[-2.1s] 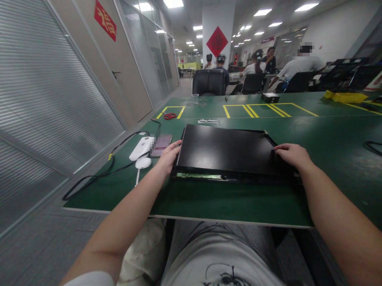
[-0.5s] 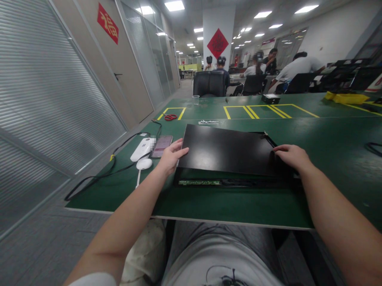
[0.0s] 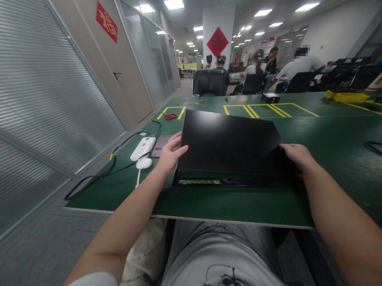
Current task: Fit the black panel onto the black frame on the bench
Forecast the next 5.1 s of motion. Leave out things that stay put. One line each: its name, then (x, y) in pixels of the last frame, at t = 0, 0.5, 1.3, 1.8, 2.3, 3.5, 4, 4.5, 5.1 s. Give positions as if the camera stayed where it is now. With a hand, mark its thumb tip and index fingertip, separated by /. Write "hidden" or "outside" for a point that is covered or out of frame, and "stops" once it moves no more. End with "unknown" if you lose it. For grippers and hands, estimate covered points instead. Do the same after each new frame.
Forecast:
flat black panel: (232, 143) (232, 137) (240, 135) (259, 129) (292, 129) (306, 134) (307, 132) (283, 131) (258, 133)
left hand: (189, 148)/(188, 138) (181, 144)/(179, 134) (172, 137)/(183, 133) (162, 135)/(180, 137) (185, 159)/(182, 152) (180, 159)/(181, 153) (180, 158)/(180, 153) (180, 158)/(181, 154) (179, 146)/(178, 143)
right hand: (279, 146)/(279, 149) (289, 137)/(279, 133) (305, 134)/(284, 131) (318, 135)/(315, 128) (315, 140)/(327, 138) (308, 146)/(325, 143) (310, 143)/(327, 141) (312, 139)/(318, 136) (312, 136)/(311, 127)

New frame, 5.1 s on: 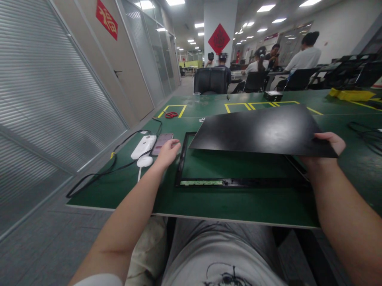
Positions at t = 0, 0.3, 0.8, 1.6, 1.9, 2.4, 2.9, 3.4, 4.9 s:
flat black panel: (260, 131) (251, 130) (236, 134) (236, 127) (237, 129) (238, 137) (237, 136) (232, 133) (234, 142)
left hand: (180, 144)/(179, 142) (184, 144)/(184, 141) (179, 143)/(177, 139) (182, 146)/(178, 140) (182, 147)/(178, 141) (188, 149)/(183, 145) (185, 147)/(180, 142) (181, 142)/(175, 143) (189, 150)/(178, 152)
right hand: (316, 135)/(316, 125) (316, 135)/(312, 123) (293, 139)/(286, 130) (286, 144)/(283, 132) (286, 143)/(285, 132) (288, 146)/(284, 137) (285, 146)/(281, 137) (284, 142)/(280, 135) (285, 140)/(280, 140)

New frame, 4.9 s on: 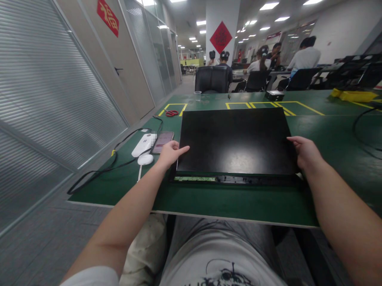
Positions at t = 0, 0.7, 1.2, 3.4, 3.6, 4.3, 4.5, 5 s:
flat black panel: (235, 141) (234, 142) (233, 139) (232, 145) (231, 145) (231, 148) stops
left hand: (189, 148)/(178, 150) (188, 147)/(181, 140) (188, 148)/(180, 140) (190, 151)/(181, 148) (190, 152)/(181, 148) (188, 152)/(182, 146) (188, 153)/(182, 147) (189, 154)/(183, 153)
right hand: (286, 140)/(282, 140) (286, 140)/(283, 140) (285, 140)/(282, 138) (275, 146)/(278, 140) (274, 146)/(276, 140) (273, 147)/(272, 141) (272, 148)/(271, 142) (275, 151)/(271, 142)

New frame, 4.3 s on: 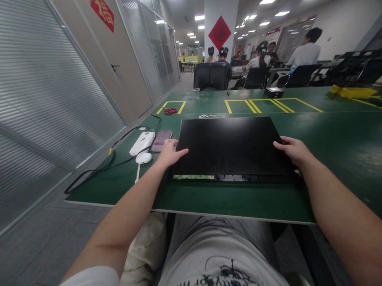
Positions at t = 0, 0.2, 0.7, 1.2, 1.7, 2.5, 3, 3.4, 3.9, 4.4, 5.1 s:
left hand: (186, 150)/(180, 145) (187, 151)/(181, 145) (188, 153)/(182, 151) (188, 153)/(182, 150) (188, 153)/(182, 148) (188, 153)/(183, 149) (189, 153)/(183, 148) (188, 153)/(182, 148) (188, 153)/(182, 148) (179, 150)/(177, 148) (178, 147)/(180, 143)
right hand: (271, 145)/(271, 138) (271, 145)/(270, 140) (274, 149)/(270, 139) (273, 149)/(269, 140) (272, 149)/(269, 141) (270, 148)/(270, 141) (269, 146)/(270, 142) (269, 146)/(270, 142) (270, 146)/(269, 138) (280, 147)/(280, 144) (280, 150)/(279, 148)

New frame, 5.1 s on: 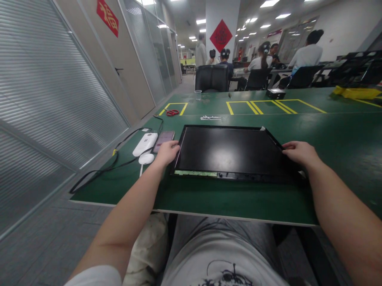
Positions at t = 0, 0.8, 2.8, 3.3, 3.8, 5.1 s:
flat black panel: (231, 149) (231, 147) hidden (231, 140) (235, 128) hidden
right hand: (283, 152)/(282, 149) (285, 152)/(283, 150) (283, 153)/(282, 149) (281, 144)/(281, 147) (302, 128)/(290, 123) unknown

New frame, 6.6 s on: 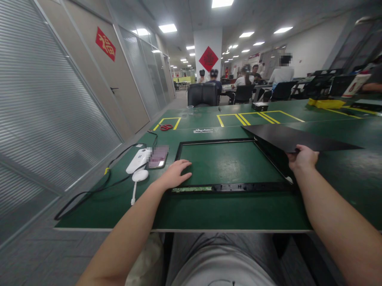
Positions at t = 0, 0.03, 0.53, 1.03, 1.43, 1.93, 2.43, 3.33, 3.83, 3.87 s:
flat black panel: (291, 138) (291, 138) (291, 138) (271, 132) (241, 136) (225, 147) (219, 152) (220, 154) stops
left hand: (191, 174)/(193, 166) (191, 174)/(193, 165) (191, 174)/(193, 165) (184, 161)/(183, 151) (169, 148)/(177, 151) (170, 153)/(173, 147) (170, 153)/(172, 147) (174, 155)/(176, 149) (177, 157)/(179, 151) (177, 157)/(179, 151)
right hand: (295, 148)/(309, 146) (295, 148)/(309, 146) (294, 147)/(309, 144) (300, 143)/(306, 139) (292, 142)/(290, 136) (275, 147)/(267, 140) (274, 148)/(269, 147) stops

